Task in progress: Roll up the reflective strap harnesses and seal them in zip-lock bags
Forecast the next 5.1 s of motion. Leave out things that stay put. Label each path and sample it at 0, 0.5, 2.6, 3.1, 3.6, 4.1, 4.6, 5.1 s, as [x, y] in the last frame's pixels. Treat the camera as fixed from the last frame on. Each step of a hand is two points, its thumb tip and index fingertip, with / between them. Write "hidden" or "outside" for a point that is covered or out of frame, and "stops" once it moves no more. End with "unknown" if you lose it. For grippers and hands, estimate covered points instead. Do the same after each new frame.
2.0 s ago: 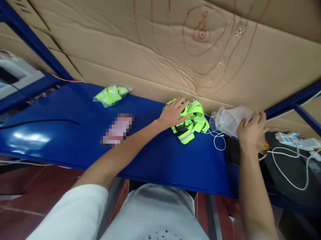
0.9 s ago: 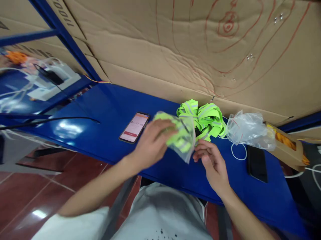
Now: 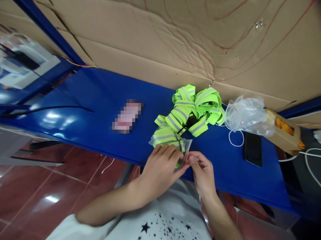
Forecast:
neon reflective harness with large black buckle: [202, 123] [202, 123] [202, 123] [202, 123] [198, 124] [211, 129] [203, 127] [204, 125]
neon reflective strap harness: hidden hidden [171, 98] [171, 92] [167, 89] stops
neon reflective strap harness: [172, 121] [172, 121] [167, 122] [175, 115] [161, 109] stops
left hand: [188, 162]/[181, 161] [183, 158]/[182, 163] [173, 138]/[177, 129] [184, 121]/[182, 100] [188, 134]/[197, 128] [184, 129]/[191, 117] [154, 113]/[146, 93] [128, 124]/[115, 110]
right hand: [188, 157]/[185, 157] [185, 157]/[186, 155] [292, 101]/[316, 95] [240, 115]/[244, 106] [193, 136]/[191, 126] [221, 134]/[223, 131] [202, 131]/[199, 124] [200, 132]/[197, 124]

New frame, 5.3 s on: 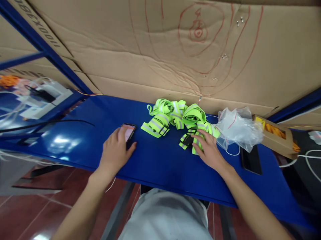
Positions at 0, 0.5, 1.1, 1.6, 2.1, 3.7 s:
neon reflective harness with large black buckle: [199, 136] [199, 136] [201, 135] [193, 134] [195, 124] [200, 139]
neon reflective strap harness: [161, 107] [152, 103] [123, 103] stops
neon reflective strap harness: [157, 125] [148, 120] [129, 119] stops
neon reflective strap harness: [178, 113] [178, 113] [178, 113] [156, 106] [150, 106] [150, 106]
neon reflective strap harness: [194, 115] [194, 115] [187, 116] [176, 111] [172, 112] [172, 112]
smartphone with lit pink screen: [125, 135] [118, 141] stops
left hand: [137, 141]/[130, 128] [172, 119]/[174, 111] [185, 129]/[197, 118] [173, 118]/[177, 115] [183, 140]/[187, 133] [167, 117]/[170, 109]
right hand: [194, 144]/[191, 136] [192, 145]/[191, 136] [191, 146]/[190, 136] [194, 144]/[195, 130] [204, 141]/[195, 132] [207, 109]/[209, 103]

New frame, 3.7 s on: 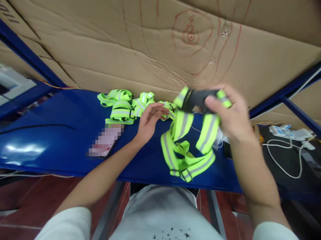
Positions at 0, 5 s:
neon reflective harness with large black buckle: [193, 133] [179, 148]
left hand: [162, 114]/[164, 107] [127, 118]/[122, 106]
right hand: [200, 107]/[201, 102] [235, 155]/[228, 147]

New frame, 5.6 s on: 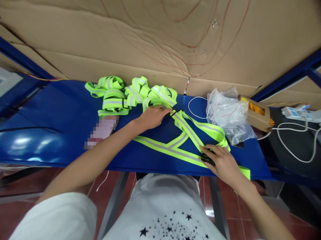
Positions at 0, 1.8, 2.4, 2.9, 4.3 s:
neon reflective harness with large black buckle: [185, 137] [179, 138] [176, 139] [177, 139] [184, 113]
right hand: [205, 159]/[200, 148] [267, 100]/[269, 88] [187, 125]/[182, 110] [186, 128]/[179, 116] [204, 100]/[199, 82]

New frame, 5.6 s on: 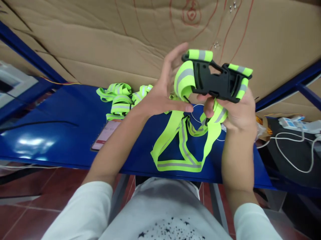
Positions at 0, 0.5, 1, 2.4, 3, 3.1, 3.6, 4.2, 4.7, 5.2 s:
neon reflective harness with large black buckle: [201, 107] [201, 104] [189, 116] [190, 113] [187, 104] [191, 104] [198, 108] [191, 107] [189, 107] [192, 103]
right hand: [215, 100]/[210, 90] [209, 94]/[210, 77] [202, 101]/[200, 83] [197, 98]/[199, 85] [205, 96]/[202, 75] [200, 98]/[197, 84] [207, 97]/[200, 85] [197, 100]/[189, 90] [202, 109]/[188, 93] [191, 108]/[193, 92]

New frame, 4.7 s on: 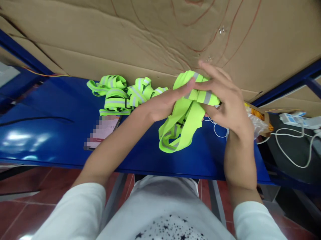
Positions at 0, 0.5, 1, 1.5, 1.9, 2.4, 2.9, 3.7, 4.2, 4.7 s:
neon reflective harness with large black buckle: [191, 102] [194, 97] [192, 102] [189, 101] [192, 101] [193, 99] [189, 93] [186, 89] [186, 90] [189, 87]
left hand: [197, 84]/[206, 102] [200, 105]/[202, 96] [201, 108]/[199, 99] [203, 113]/[202, 101] [197, 97]/[204, 103] [198, 117]/[201, 107] [195, 95]/[196, 92] [195, 101]/[197, 76] [188, 93]/[186, 69] [206, 97]/[199, 86]
right hand: [204, 105]/[190, 86] [192, 104]/[194, 85] [196, 98]/[188, 85] [198, 96]/[186, 86] [201, 95]/[186, 84] [199, 103]/[196, 78] [192, 93]/[191, 81] [195, 86]/[201, 56] [184, 88]/[187, 82] [191, 90]/[190, 89]

